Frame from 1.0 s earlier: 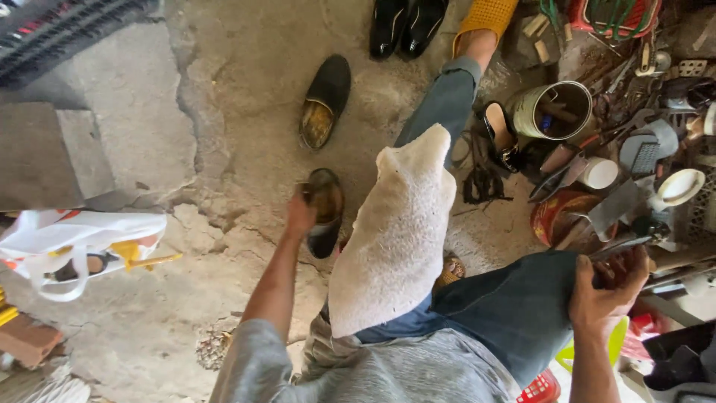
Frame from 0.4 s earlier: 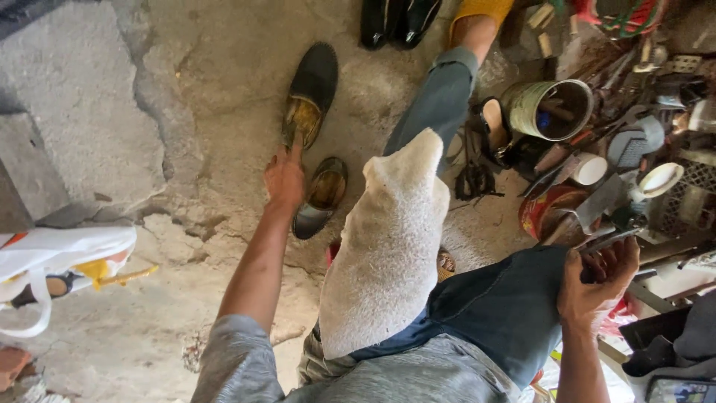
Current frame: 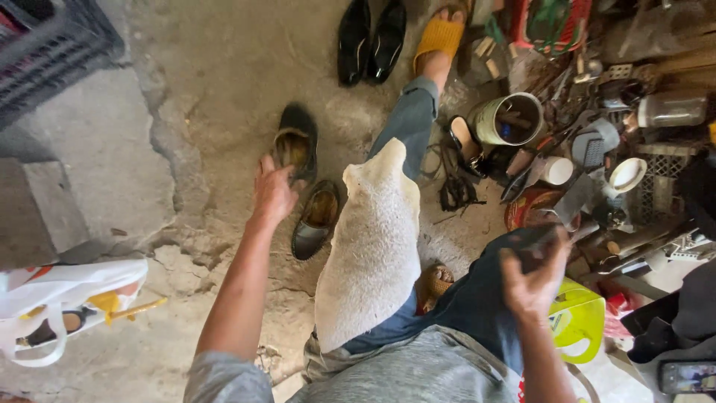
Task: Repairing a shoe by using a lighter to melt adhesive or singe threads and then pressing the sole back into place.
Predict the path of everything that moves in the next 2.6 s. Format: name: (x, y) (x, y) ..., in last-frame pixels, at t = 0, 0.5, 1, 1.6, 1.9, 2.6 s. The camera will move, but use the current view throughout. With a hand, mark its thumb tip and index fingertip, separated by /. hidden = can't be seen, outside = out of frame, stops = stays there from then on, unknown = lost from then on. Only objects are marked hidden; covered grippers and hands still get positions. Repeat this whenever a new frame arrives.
worn dark leather loafer: (295, 143) (344, 341) (438, 386) outside outside outside
gray rubber heel piece: (539, 246) outside outside outside outside outside
left hand: (298, 191)/(298, 174) outside/(313, 377) outside outside outside outside
right hand: (507, 251)/(543, 227) outside/(531, 389) outside outside outside outside

